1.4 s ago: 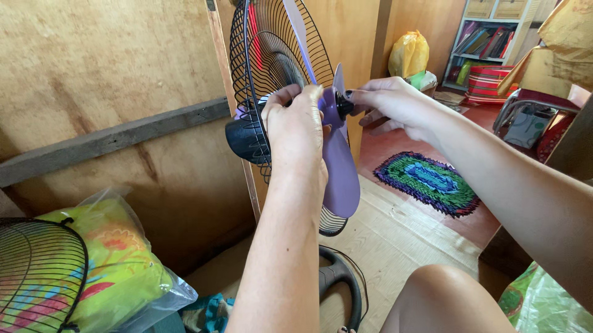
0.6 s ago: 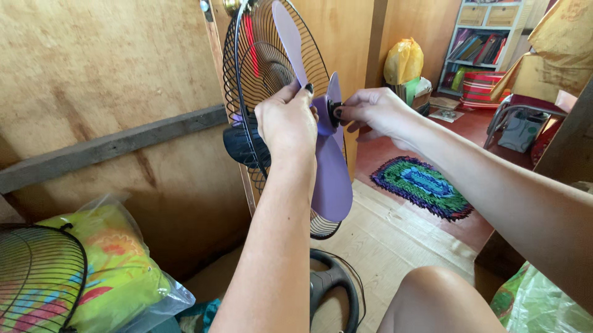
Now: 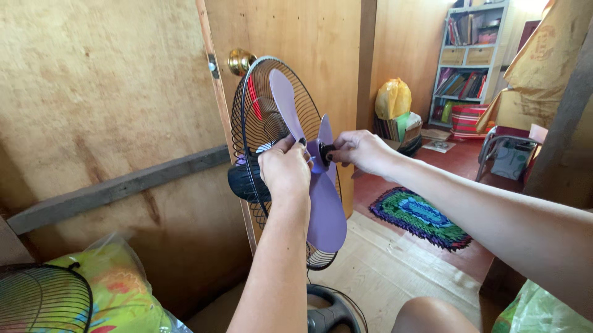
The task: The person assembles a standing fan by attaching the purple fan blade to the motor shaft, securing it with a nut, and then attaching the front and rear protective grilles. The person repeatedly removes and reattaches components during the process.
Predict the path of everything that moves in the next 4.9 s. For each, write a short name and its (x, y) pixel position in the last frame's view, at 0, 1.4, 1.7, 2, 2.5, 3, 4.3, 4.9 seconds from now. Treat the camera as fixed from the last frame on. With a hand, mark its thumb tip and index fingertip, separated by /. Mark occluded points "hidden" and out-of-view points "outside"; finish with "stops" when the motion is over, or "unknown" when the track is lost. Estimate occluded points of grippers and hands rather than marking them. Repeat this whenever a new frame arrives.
black wire front fan grille: (39, 299) (39, 299) (39, 299) outside outside (244, 65) (342, 148) (326, 156)
left hand: (302, 142)/(301, 133) outside outside outside unknown
right hand: (331, 158)/(333, 157) (79, 259)/(82, 257) (122, 261)/(125, 264) (151, 270)/(148, 271) (130, 190)/(119, 191) outside (362, 136)/(351, 142) (375, 136)/(366, 160)

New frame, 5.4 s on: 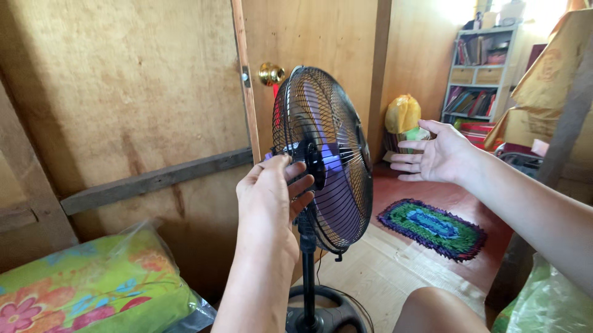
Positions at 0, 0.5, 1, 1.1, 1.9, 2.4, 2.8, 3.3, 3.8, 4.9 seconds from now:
black wire front fan grille: (332, 159) (332, 159) (332, 159) (332, 159) (332, 159) (329, 151) (331, 153) (355, 140) (223, 100) outside
left hand: (281, 157)/(291, 159) (275, 159)/(286, 159) (244, 185)/(260, 188) (240, 195)/(256, 197) (279, 167)/(280, 171) (309, 191)/(300, 186) (306, 185)/(299, 183) (317, 157)/(316, 162) (45, 74)/(40, 57) outside
right hand: (420, 122)/(397, 146) (445, 113)/(408, 140) (448, 86)/(400, 118) (446, 78)/(397, 112) (430, 142)/(404, 157) (374, 152)/(364, 164) (365, 155)/(355, 160) (383, 129)/(372, 132) (368, 59)/(343, 82) (128, 278)/(138, 279)

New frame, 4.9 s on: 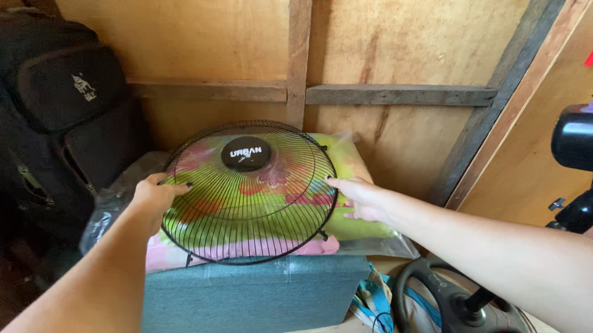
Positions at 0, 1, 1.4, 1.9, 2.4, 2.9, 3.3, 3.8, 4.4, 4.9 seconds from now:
black wire front fan grille: (248, 190) (273, 166) stops
left hand: (187, 184)/(167, 175) (494, 69)/(456, 61) outside outside outside outside outside outside outside outside
right hand: (327, 182)/(328, 186) outside outside outside outside outside outside outside outside outside

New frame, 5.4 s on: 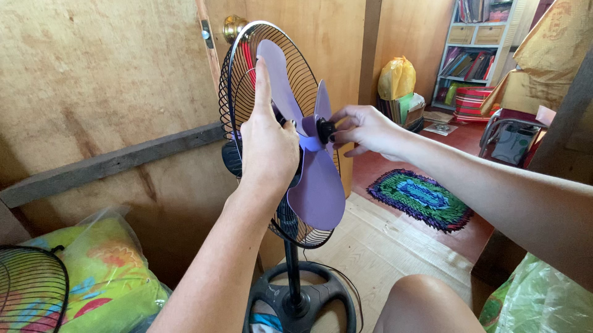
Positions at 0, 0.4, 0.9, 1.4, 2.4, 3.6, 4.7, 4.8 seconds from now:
purple fan blade: (311, 134) (312, 135) (313, 136) (301, 145) stops
black blade nut: (325, 130) (325, 131) (340, 112) (332, 107) outside outside outside outside
left hand: (288, 123)/(252, 57) (288, 126)/(253, 60) (288, 130)/(248, 64) (299, 130)/(299, 90) outside outside outside outside
right hand: (333, 136)/(328, 125) (332, 142)/(329, 124) (348, 112)/(338, 118) (343, 129)/(317, 95) (60, 240)/(45, 220) outside outside outside

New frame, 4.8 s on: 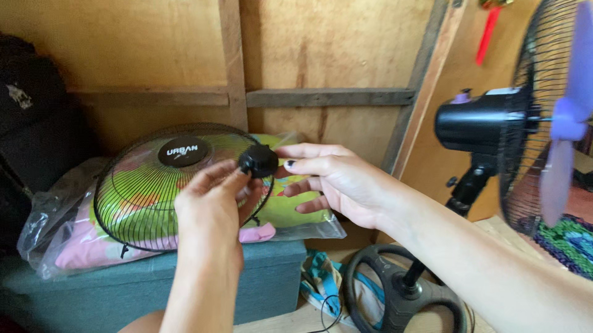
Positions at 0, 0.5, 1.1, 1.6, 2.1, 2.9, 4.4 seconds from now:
purple fan blade: (569, 120) (569, 120) (569, 120) (569, 120) (532, 132) (549, 135) (560, 146)
black blade nut: (258, 161) (188, 145) hidden hidden hidden hidden hidden
black standing fan with rear grille: (482, 123) (482, 123) (482, 123) (482, 123) (469, 129) (477, 130) (472, 134)
left hand: (243, 171)/(242, 164) (201, 151)/(194, 146) (205, 128)/(190, 113) (402, 95)/(388, 95) (422, 113)/(394, 135) (445, 104)/(455, 117) (448, 106)/(452, 111)
right hand: (293, 166)/(276, 154) (213, 151)/(209, 154) (244, 148)/(242, 135) (586, 78)/(536, 67) (541, 148)/(562, 106) (532, 151)/(539, 113) (553, 150)/(554, 122)

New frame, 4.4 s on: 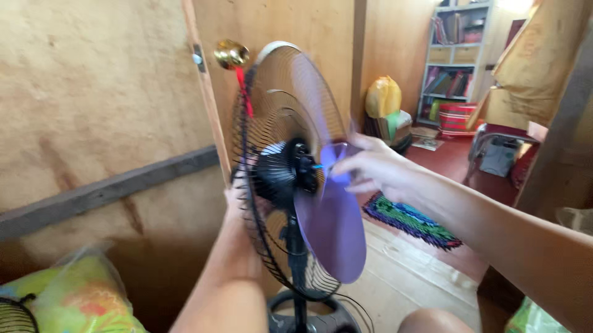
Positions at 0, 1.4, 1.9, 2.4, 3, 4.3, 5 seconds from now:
purple fan blade: (336, 164) (359, 118) (161, 140) outside outside outside outside
black standing fan with rear grille: (273, 173) (250, 195) stops
left hand: (244, 150)/(255, 151) (144, 56)/(183, 89) outside unknown
right hand: (332, 172)/(327, 142) (342, 137)/(348, 94) (203, 80)/(186, 55) (117, 119)/(111, 111) (151, 133)/(132, 115) (167, 182)/(155, 165) (147, 186)/(135, 162)

